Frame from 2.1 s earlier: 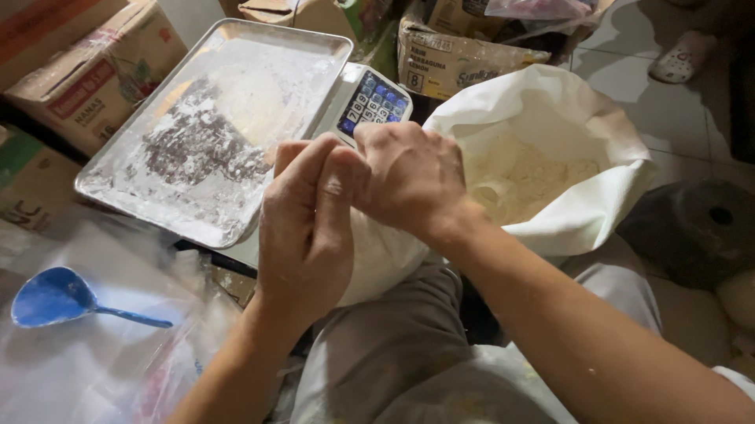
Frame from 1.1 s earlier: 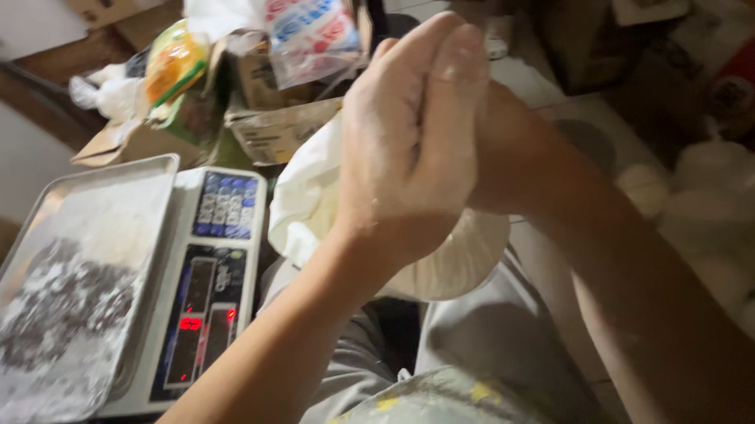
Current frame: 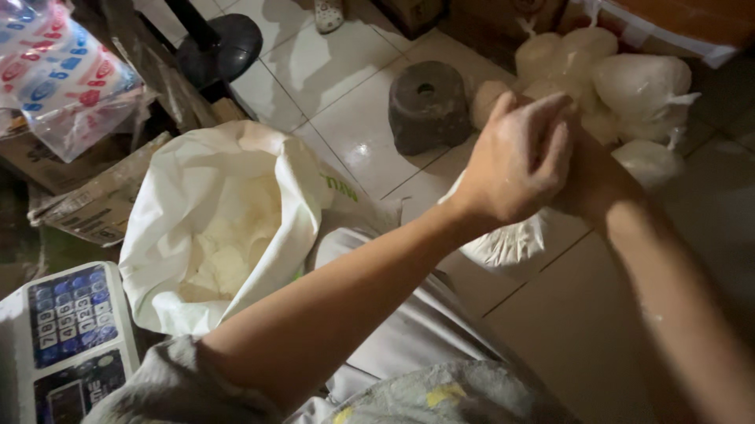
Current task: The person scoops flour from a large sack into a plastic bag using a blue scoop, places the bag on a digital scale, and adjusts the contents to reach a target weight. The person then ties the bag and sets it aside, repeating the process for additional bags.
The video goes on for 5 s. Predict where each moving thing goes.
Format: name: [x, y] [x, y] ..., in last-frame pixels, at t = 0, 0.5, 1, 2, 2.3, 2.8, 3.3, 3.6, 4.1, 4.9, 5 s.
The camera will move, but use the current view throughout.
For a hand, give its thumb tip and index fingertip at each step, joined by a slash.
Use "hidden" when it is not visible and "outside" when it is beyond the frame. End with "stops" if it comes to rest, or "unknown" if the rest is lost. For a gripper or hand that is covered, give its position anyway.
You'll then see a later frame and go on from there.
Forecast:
tied bag of flour: [501, 233] [512, 259] [586, 139] [613, 99] [613, 99] [613, 99] [613, 99] hidden hidden hidden hidden
left hand: [565, 131]/[569, 119] [580, 173]/[584, 186] [584, 143]/[572, 149] [570, 154]/[564, 148] [537, 162]/[537, 157] [398, 123]/[412, 167] [232, 172]/[219, 158] [126, 231]/[118, 215] outside outside outside
right hand: [524, 160]/[526, 141] [550, 185]/[552, 182] [677, 21]/[653, 36] [572, 86]/[563, 83] [540, 104]/[531, 100] [378, 139]/[384, 152] [261, 145]/[219, 171] [133, 193]/[114, 244] outside outside outside

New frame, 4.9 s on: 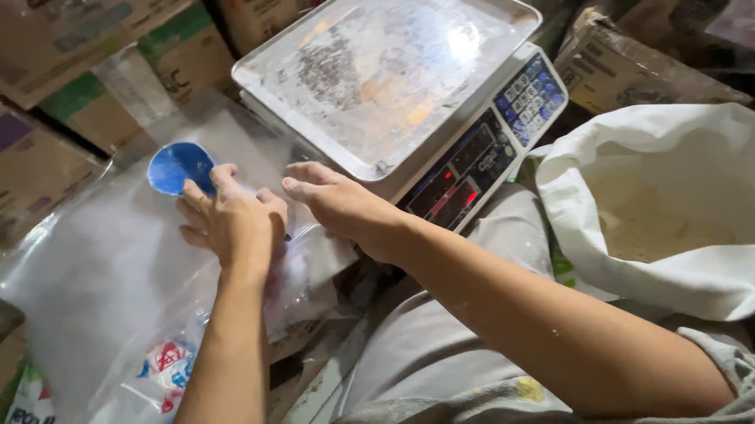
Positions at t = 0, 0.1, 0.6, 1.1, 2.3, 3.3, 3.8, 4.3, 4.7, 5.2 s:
blue plastic scoop: [185, 172] [186, 174] [179, 172] [182, 168] [153, 175] stops
clear plastic bag: [236, 159] [236, 159] [242, 135] [320, 102] [433, 100] [402, 105] [395, 127] [403, 109] [453, 90] [479, 105]
clear plastic bag: hidden hidden [229, 148] [308, 113] [384, 106] [254, 52] [119, 195] [285, 189] stops
left hand: [266, 194]/[232, 170] [260, 197]/[234, 175] [245, 199]/[225, 179] [245, 199]/[224, 175] [386, 108]/[364, 105] [151, 81]/[187, 99] [8, 276]/[33, 271] [125, 142]/[73, 152] [458, 81]/[389, 96] [496, 85]/[475, 109]
right hand: [289, 183]/[285, 175] [285, 176]/[283, 168] [298, 130]/[281, 134] [388, 107]/[387, 94] [529, 90]/[541, 94] [484, 138]/[475, 130] [503, 122]/[484, 128] [477, 112]/[477, 118] [476, 114]/[508, 122] [478, 131]/[506, 150]

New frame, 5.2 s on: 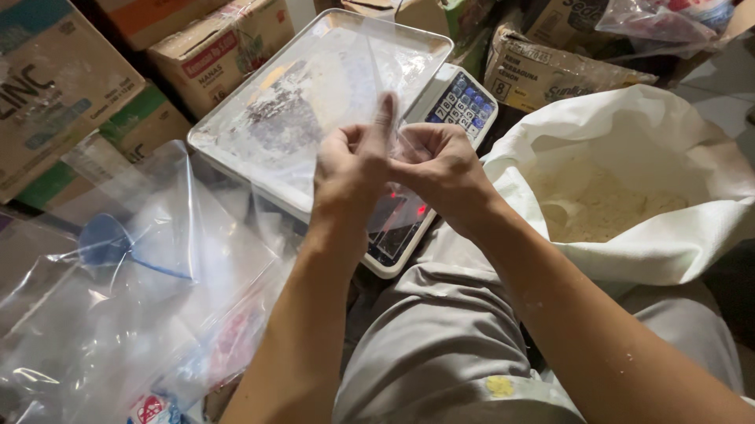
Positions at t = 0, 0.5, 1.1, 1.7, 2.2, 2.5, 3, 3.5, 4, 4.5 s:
clear plastic bag: [383, 135] [420, 138] [433, 133] [487, 151] [541, 182] [560, 187] [554, 210] [543, 219] [568, 226] [563, 224]
left hand: [387, 118]/[382, 139] [425, 103]/[414, 127] [462, 119]/[441, 130] [465, 123]/[484, 127] [475, 122]/[519, 114] [512, 128]/[531, 140] [532, 182]/[544, 195] [484, 158]/[503, 177] [552, 206]/[556, 225] [506, 170]/[523, 178]
right hand: [379, 157]/[408, 168] [460, 134]/[455, 146] [470, 131]/[453, 127] [584, 148]/[571, 144] [628, 170]/[583, 165] [631, 188]/[595, 145] [609, 205]/[598, 188] [575, 207]/[562, 221] [613, 193]/[601, 193] [621, 208]/[572, 200]

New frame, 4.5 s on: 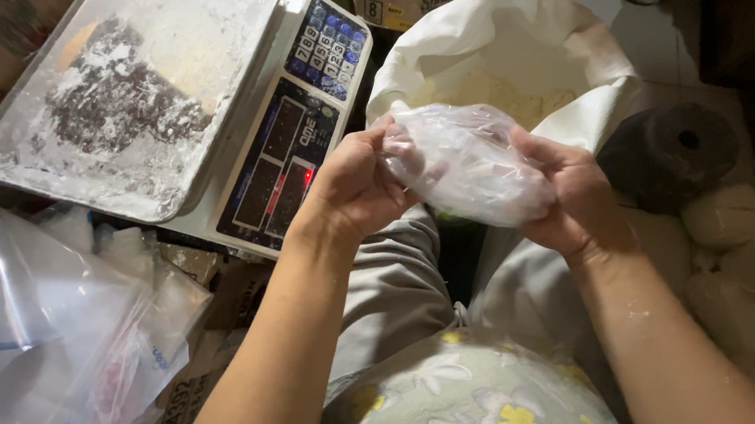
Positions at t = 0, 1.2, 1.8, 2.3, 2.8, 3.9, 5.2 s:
clear plastic bag: [462, 163] [422, 108] [341, 77] [350, 61] [354, 62] [359, 65] [355, 78]
translucent plastic scooping cup: hidden hidden hidden [461, 141] [468, 118] [462, 140] [471, 105]
left hand: [391, 111]/[410, 119] [363, 135]/[386, 87] [287, 115]/[298, 66] [296, 97]/[308, 54] [300, 99]/[313, 59] [307, 107]/[318, 71] [302, 118]/[318, 88]
right hand: [518, 131]/[469, 131] [435, 144]/[438, 85] [417, 151]/[424, 172] [466, 92]/[482, 70] [480, 79]/[516, 29] [469, 148]/[474, 113] [472, 136]/[459, 117]

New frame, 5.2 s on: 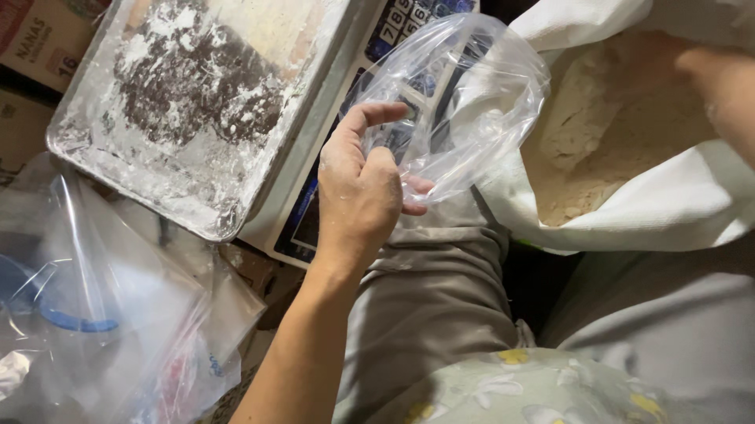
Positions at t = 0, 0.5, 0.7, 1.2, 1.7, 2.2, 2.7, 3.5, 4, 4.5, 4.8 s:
clear plastic bag: [454, 108] [452, 113] [451, 114] [450, 113] [459, 123] [451, 125] [474, 131] [592, 100] [558, 109] [520, 111] [475, 142]
translucent plastic scooping cup: [580, 106] [557, 143] [557, 151] [550, 168] [552, 184] [559, 173] [596, 123] [658, 15] [606, 23] [540, 68] [483, 91]
left hand: [378, 157]/[402, 113] [382, 162]/[405, 117] [387, 159]/[409, 123] [390, 160]/[407, 133] [387, 175]/[414, 112] [375, 180]/[405, 97] [418, 120]/[422, 76] [562, 49]/[583, 67] [555, 64]/outside [458, 91]/outside [399, 120]/[434, 12]
right hand: [573, 147]/[559, 117] [581, 153]/[564, 119] [579, 160]/[559, 125] [574, 171]/[558, 136] [569, 173]/[561, 156] [605, 152]/[611, 154] [663, 92]/[660, 104] outside [569, 60]/outside [600, 28]/outside [536, 67]/[478, 1]

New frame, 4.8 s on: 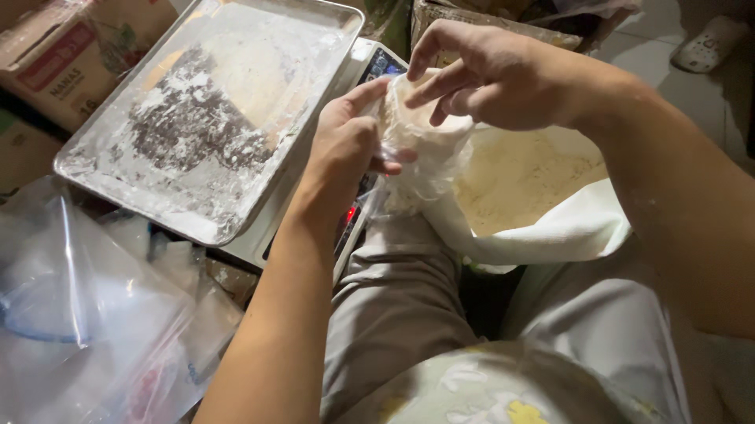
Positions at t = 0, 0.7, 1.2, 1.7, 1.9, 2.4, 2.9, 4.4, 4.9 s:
clear plastic bag: [425, 159] [396, 185] [391, 201] [387, 203] [385, 199] [390, 186] [394, 165] [389, 149] [388, 151]
translucent plastic scooping cup: [427, 120] [389, 136] [385, 139] [397, 99] [419, 86] [470, 62] [513, 45] [494, 150] [483, 156]
left hand: [373, 139]/[394, 78] [338, 164]/[354, 101] [327, 175]/[347, 111] [323, 184]/[341, 111] [321, 183]/[338, 111] [339, 173]/[352, 102] [351, 117]/[362, 45] [319, 141]/[333, 81] [321, 145]/[335, 89]
right hand: [457, 105]/[421, 67] [389, 179]/[370, 67] [391, 171]/[366, 39] [416, 105]/outside [445, 78]/[449, 8] [536, 27]/outside [606, 21]/outside [521, 166]/[519, 123] [482, 182]/[482, 134]

